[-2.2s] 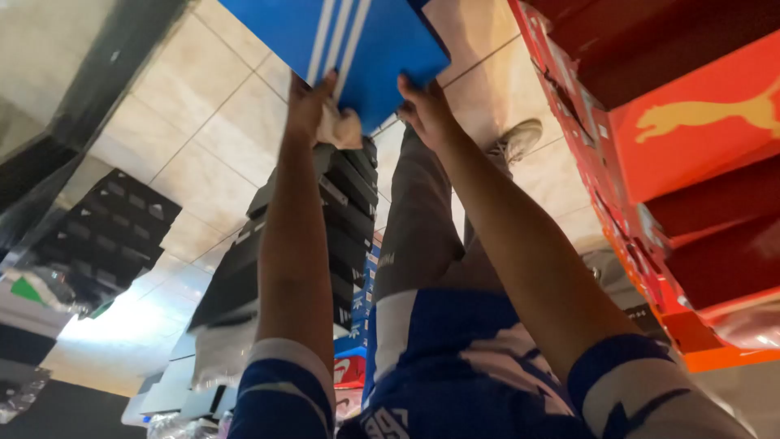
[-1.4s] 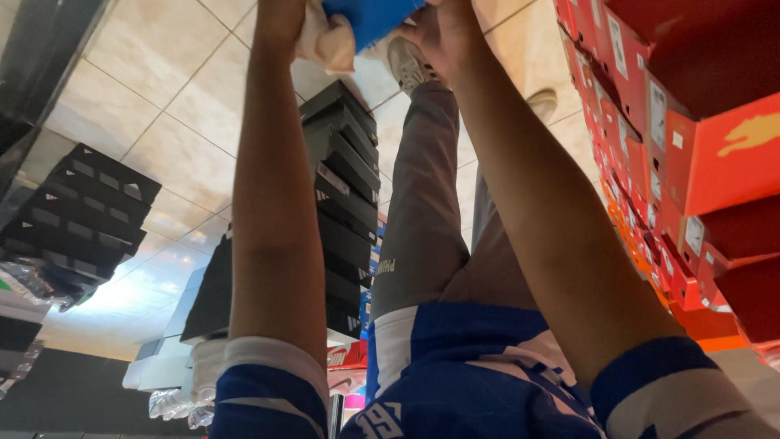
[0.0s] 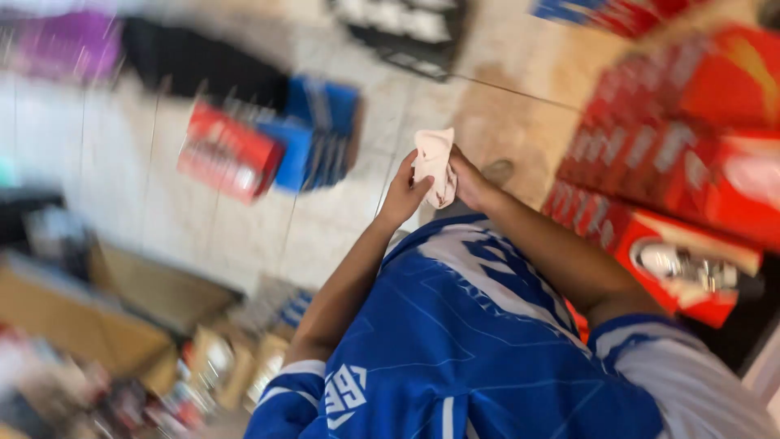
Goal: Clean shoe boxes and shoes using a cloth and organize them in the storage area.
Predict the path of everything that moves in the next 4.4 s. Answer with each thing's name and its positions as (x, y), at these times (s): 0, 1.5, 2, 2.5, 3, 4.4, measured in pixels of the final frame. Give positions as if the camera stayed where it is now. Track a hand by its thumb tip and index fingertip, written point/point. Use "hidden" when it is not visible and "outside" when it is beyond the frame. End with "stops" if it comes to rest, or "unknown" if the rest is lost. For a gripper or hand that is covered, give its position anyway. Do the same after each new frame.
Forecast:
beige cleaning cloth: (435, 167) hidden (397, 112) (427, 121) (452, 143) (503, 63)
blue Adidas shoe box: (324, 105) (324, 105) (360, 106) (388, 108) (378, 107) (479, 160)
left hand: (433, 177)/(417, 151) (343, 192)/(341, 188) (376, 156)/(373, 150) (376, 102)/(358, 106) (350, 103)/(339, 99) (397, 161)/(388, 86)
right hand: (441, 150)/(437, 141) (353, 121)/(332, 106) (394, 116)/(398, 96) (424, 113)/(423, 112) (447, 121)/(450, 125) (504, 62)/(497, 72)

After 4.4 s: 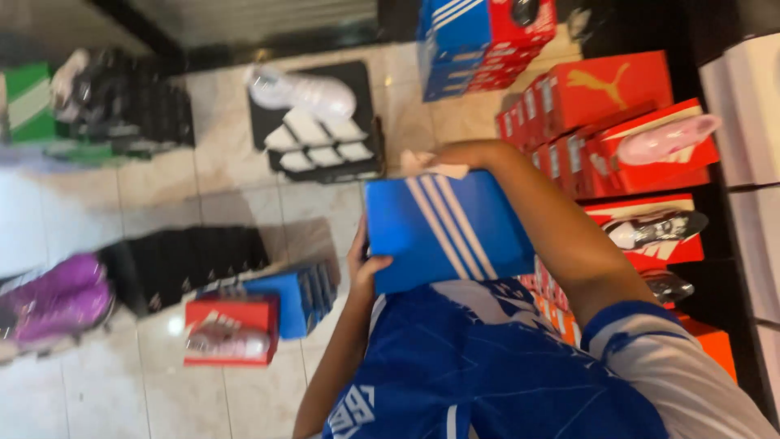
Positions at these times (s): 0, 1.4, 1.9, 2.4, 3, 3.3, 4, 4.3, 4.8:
beige cleaning cloth: (429, 165) (600, 61) (653, 44) (658, 53) (662, 51) (666, 41) (663, 52) (671, 59) (672, 79)
blue Adidas shoe box: (448, 229) (588, 50) (594, 52) (594, 56) (597, 56) (600, 54) (598, 69) (600, 82) (604, 86)
left hand: (397, 256)/(366, 212) (550, 45)/(536, 23) (569, 22)/(546, 33) (577, 17)/(557, 11) (585, 4)/(563, 12) (593, 4)/(575, 18) (589, 30)/(583, 36) (634, 64)/(632, 60) (658, 67)/(663, 67)
right hand: (430, 165)/(427, 170) (566, 63)/(582, 50) (662, 38)/(645, 45) (661, 55)/(661, 61) (662, 54)/(665, 56) (671, 37)/(664, 50) (670, 48)/(665, 56) (672, 59)/(670, 56) (677, 80)/(678, 83)

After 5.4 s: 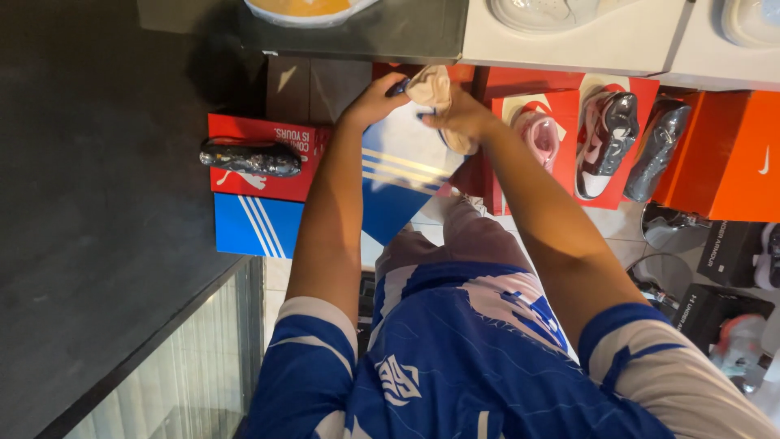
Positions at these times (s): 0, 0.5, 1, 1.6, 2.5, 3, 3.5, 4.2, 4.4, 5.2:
beige cleaning cloth: (433, 91) (432, 93) (449, 96) (446, 130) (439, 134) (382, 156) (392, 187) (426, 168) (397, 203) (426, 262)
blue Adidas shoe box: (408, 165) (403, 165) (397, 164) (396, 161) (371, 173) (339, 231) (340, 229) (348, 199) (345, 181) (386, 179)
left hand: (408, 99)/(406, 81) (411, 91)/(408, 87) (413, 95)/(406, 75) (406, 84)/(401, 83) (333, 205)/(319, 197) (282, 270)/(290, 246) (279, 272)/(286, 244) (299, 257)/(318, 238) (303, 251)/(326, 233) (353, 218)/(332, 212)
right hand: (424, 126)/(430, 94) (441, 113)/(445, 86) (454, 112)/(458, 94) (451, 151)/(459, 125) (431, 111)/(430, 126) (376, 159)/(359, 139) (383, 171)/(370, 144) (448, 191)/(458, 159) (377, 246)/(369, 227) (432, 243)/(418, 235)

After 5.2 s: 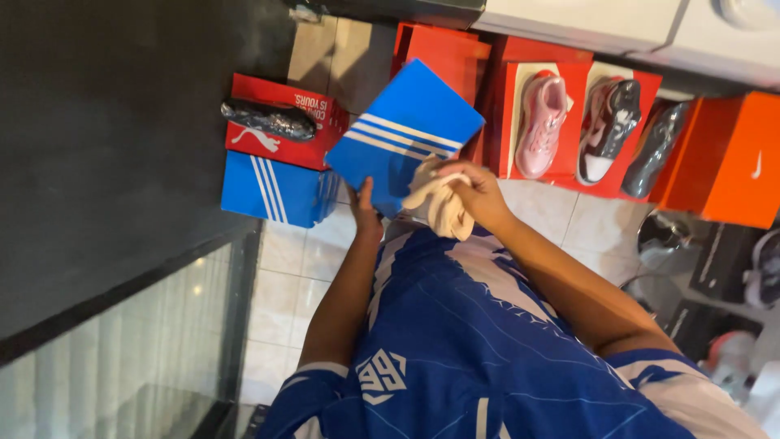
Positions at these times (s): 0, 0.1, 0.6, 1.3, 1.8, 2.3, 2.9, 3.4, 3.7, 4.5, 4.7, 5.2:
beige cleaning cloth: (440, 201) (445, 182) (387, 127) (375, 151) (356, 155) (405, 52) (399, 122) (393, 62) (422, 119) (407, 128) (463, 138) (508, 99)
blue Adidas shoe box: (405, 137) (413, 124) (422, 92) (421, 106) (421, 98) (439, 99) (436, 77) (429, 101) (426, 103) (434, 86) (439, 105) (467, 117)
left hand: (370, 168)/(347, 168) (380, 161)/(355, 163) (425, 165)/(398, 138) (399, 179)/(390, 170) (368, 156)/(365, 155) (409, 42)/(414, 33) (408, 135)/(400, 106) (382, 141)/(370, 125) (382, 143)/(371, 127) (424, 158)/(422, 124) (461, 165)/(458, 156) (509, 100)/(504, 82)
right hand: (447, 184)/(436, 172) (452, 167)/(438, 140) (410, 145)/(394, 126) (417, 126)/(427, 76) (413, 117)/(425, 67) (428, 130)/(436, 79) (427, 134)/(417, 113) (409, 81)/(404, 73) (428, 104)/(434, 104) (435, 151)/(417, 125) (485, 110)/(497, 91) (531, 128)/(536, 108)

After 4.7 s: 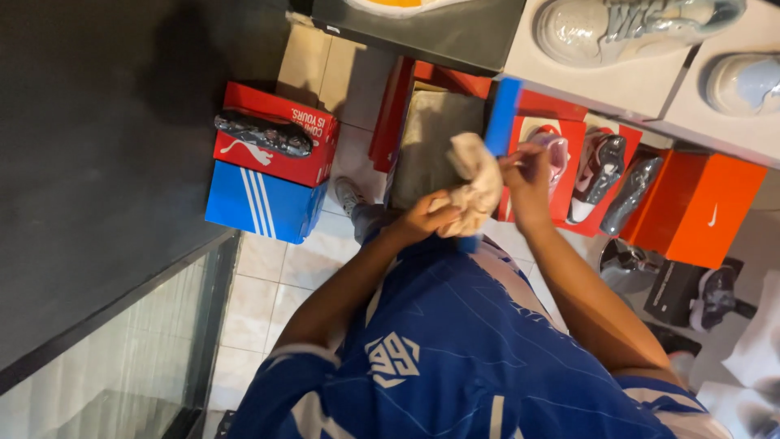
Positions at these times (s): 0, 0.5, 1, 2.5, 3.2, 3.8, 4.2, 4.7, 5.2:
beige cleaning cloth: (473, 187) (514, 150) (512, 184) (368, 206) (344, 215) (388, 252) (281, 313) (255, 273) (265, 266)
blue Adidas shoe box: (451, 152) (475, 162) (473, 166) (439, 159) (427, 158) (410, 172) (329, 250) (270, 215) (251, 219)
left hand: (470, 214)/(466, 203) (516, 151)/(513, 134) (534, 191)/(533, 177) (399, 182)/(389, 189) (345, 186)/(351, 196) (371, 208)/(375, 221) (274, 277)/(266, 266) (221, 248)/(205, 252) (237, 236)/(239, 237)
right hand: (498, 166)/(510, 149) (537, 184)/(541, 163) (552, 184)/(554, 167) (439, 180)/(481, 167) (453, 135)/(468, 114) (433, 140)/(453, 115) (375, 239)/(374, 211) (306, 233)/(320, 211) (286, 228)/(307, 212)

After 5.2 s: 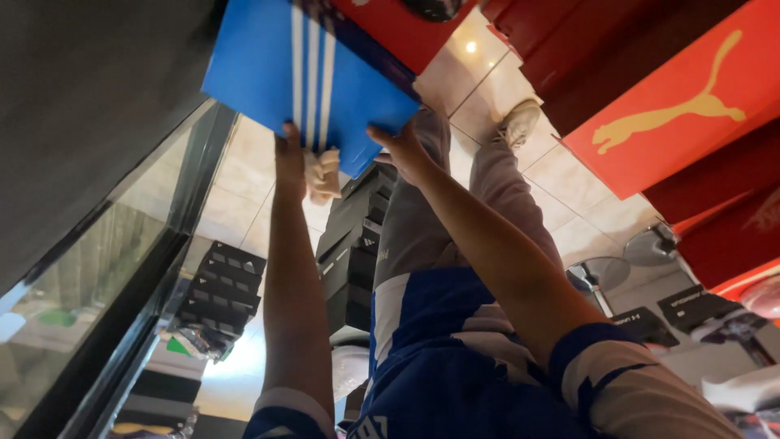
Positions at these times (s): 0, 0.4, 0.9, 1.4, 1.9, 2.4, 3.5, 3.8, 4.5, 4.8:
beige cleaning cloth: (322, 176) (324, 175) (363, 225) (592, 310) (497, 377) (496, 389) (466, 434) (468, 426) (539, 414) (747, 398)
blue Adidas shoe box: (311, 85) (314, 75) (329, 97) stops
left hand: (290, 118)/(285, 110) (291, 113)/(288, 104) (320, 208)/(314, 197) (537, 294)/(518, 273) (485, 373)/(473, 350) (483, 387)/(481, 377) (437, 409)/(437, 414) (429, 397)/(426, 404) (469, 401)/(467, 404) (709, 331)/(708, 311)
right hand: (366, 126)/(395, 99) (364, 129)/(387, 103) (414, 226)/(413, 182) (577, 300)/(583, 296) (492, 412)/(478, 379) (498, 413)/(477, 386) outside/(455, 424) (468, 434)/(454, 415) (534, 428)/(527, 397) (728, 408)/(752, 376)

